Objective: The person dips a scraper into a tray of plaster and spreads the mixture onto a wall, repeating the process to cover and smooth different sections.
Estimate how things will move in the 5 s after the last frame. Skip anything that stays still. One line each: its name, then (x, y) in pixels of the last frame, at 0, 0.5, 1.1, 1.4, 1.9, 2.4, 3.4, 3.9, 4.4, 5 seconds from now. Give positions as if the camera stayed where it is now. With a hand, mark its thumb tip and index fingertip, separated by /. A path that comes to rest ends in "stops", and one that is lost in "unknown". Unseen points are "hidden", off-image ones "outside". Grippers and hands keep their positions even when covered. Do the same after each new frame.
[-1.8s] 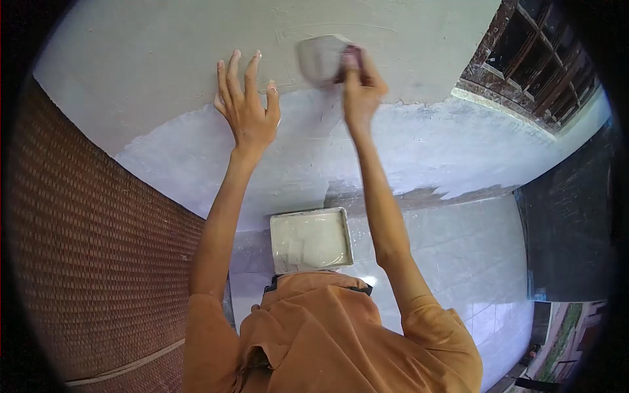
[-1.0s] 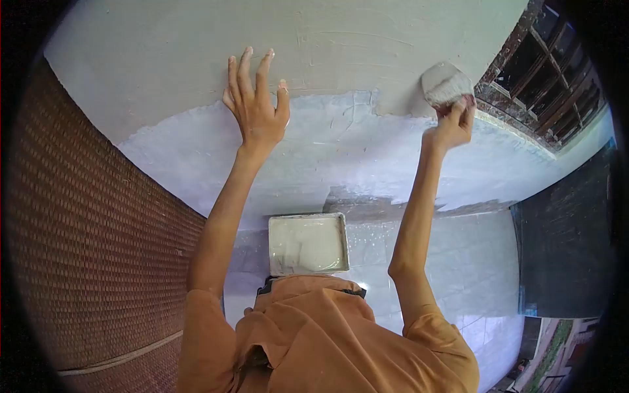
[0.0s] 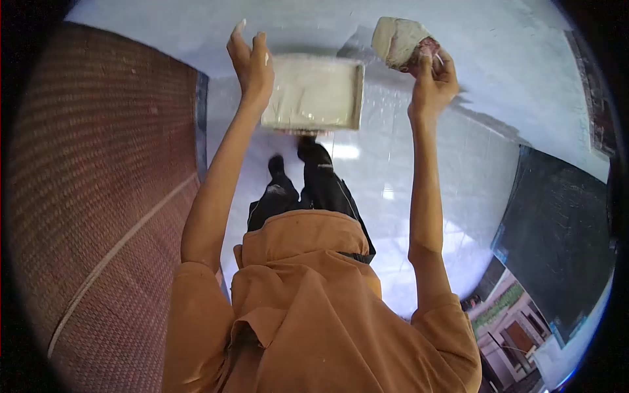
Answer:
plaster-coated red scraper: (404, 44) (311, 114) (286, 125) (289, 125) (302, 112) (342, 58) hidden hidden hidden hidden
left hand: (262, 35)/(244, 24) (267, 131)/(268, 133) (269, 128)/(280, 130) (272, 129)/(284, 129) (270, 126)/(275, 129) (271, 71)/(274, 53) unknown
right hand: (425, 52)/(427, 46) (319, 111)/(317, 105) (297, 124)/(289, 118) (299, 124)/(290, 120) (307, 103)/(303, 100) (362, 74)/(362, 57) unknown

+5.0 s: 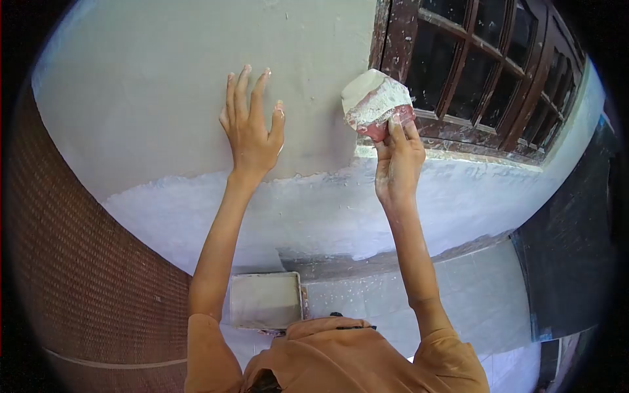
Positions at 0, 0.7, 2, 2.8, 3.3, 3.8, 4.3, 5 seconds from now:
plaster-coated red scraper: (377, 104) (319, 164) (334, 157) (327, 168) (348, 164) (357, 152) (382, 144) (305, 171)
left hand: (279, 107)/(268, 73) (273, 156)/(262, 128) (274, 175)/(262, 151) (273, 179)/(262, 155) (266, 183)/(253, 159) unknown
right hand: (396, 120)/(393, 106) (316, 190)/(303, 178) (348, 160)/(356, 147) (344, 169)/(349, 157) (364, 167)/(370, 157) (373, 156)/(380, 145) (392, 154)/(400, 143) (324, 173)/(328, 160)

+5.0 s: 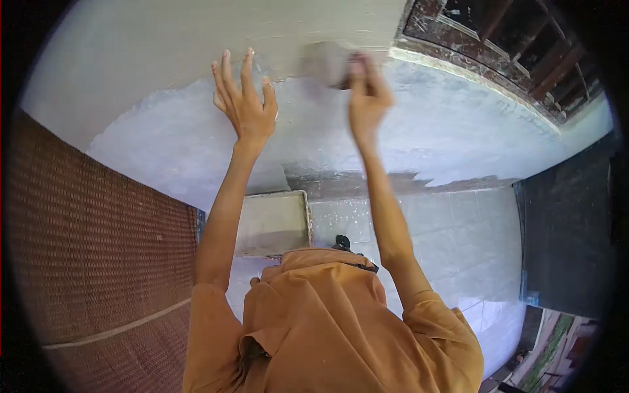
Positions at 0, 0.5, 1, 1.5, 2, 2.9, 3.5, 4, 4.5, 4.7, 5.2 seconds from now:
plaster-coated red scraper: (331, 65) (337, 75) (318, 71) (318, 68) (319, 75) (327, 53) (326, 59) (353, 124) (274, 228) (264, 242) (262, 250)
right hand: (356, 69)/(360, 55) (360, 81)/(367, 65) (342, 73)/(347, 59) (341, 70)/(344, 57) (347, 78)/(353, 65) (353, 56)/(363, 45) (354, 61)/(358, 50) (372, 131)/(377, 120) (281, 224)/(281, 219) (268, 237)/(268, 231) (264, 248)/(261, 244)

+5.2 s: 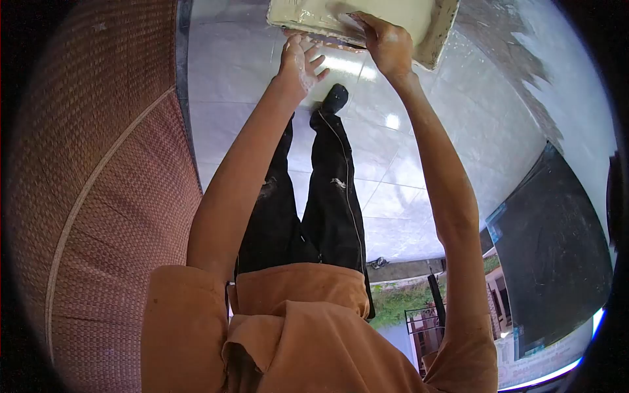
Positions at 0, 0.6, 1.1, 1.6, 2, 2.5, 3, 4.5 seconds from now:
plaster-coated red scraper: (354, 25) (353, 25) outside hidden hidden hidden hidden hidden
left hand: (299, 33)/(308, 36) (300, 33)/(313, 38) outside unknown
right hand: (363, 23)/(357, 13) (357, 13)/(350, 8) (457, 16)/outside unknown

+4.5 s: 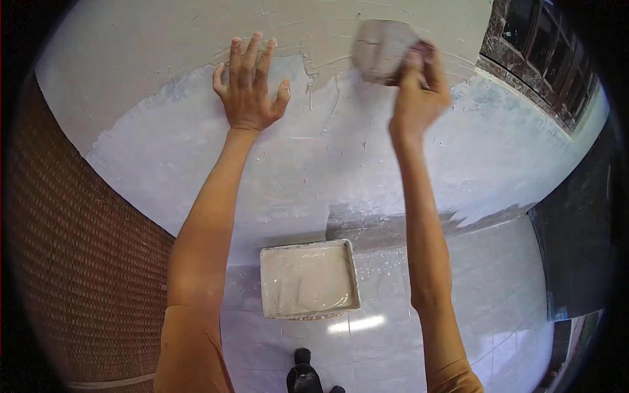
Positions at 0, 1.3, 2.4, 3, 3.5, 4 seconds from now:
plaster-coated red scraper: (388, 53) (437, 79) (412, 71) (391, 56) (355, 73) (371, 76)
right hand: (414, 56)/(421, 43) (456, 88)/(466, 76) (429, 79)/(437, 66) (414, 61)/(426, 48) (385, 72)/(395, 56) (393, 76)/(401, 65)

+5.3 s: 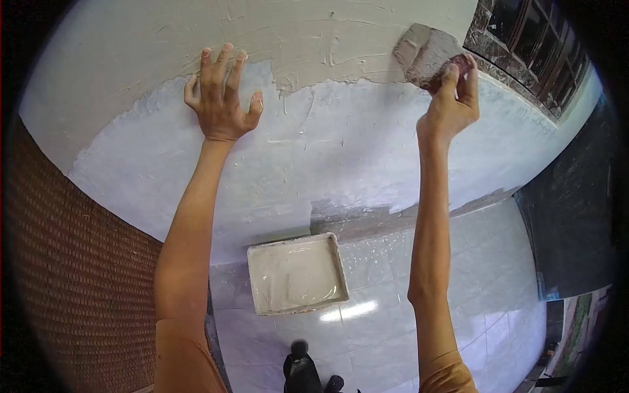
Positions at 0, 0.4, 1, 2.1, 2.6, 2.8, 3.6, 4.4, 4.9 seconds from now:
plaster-coated red scraper: (432, 59) (451, 69) (372, 50) (426, 70) (348, 61) (369, 51) (321, 86) (423, 79) (439, 85)
right hand: (446, 61)/(456, 49) (456, 73)/(466, 64) (403, 51)/(414, 37) (444, 79)/(447, 67) (376, 60)/(389, 43) (394, 51)/(407, 39) (348, 85)/(361, 68) (441, 90)/(451, 79) (457, 99)/(464, 90)

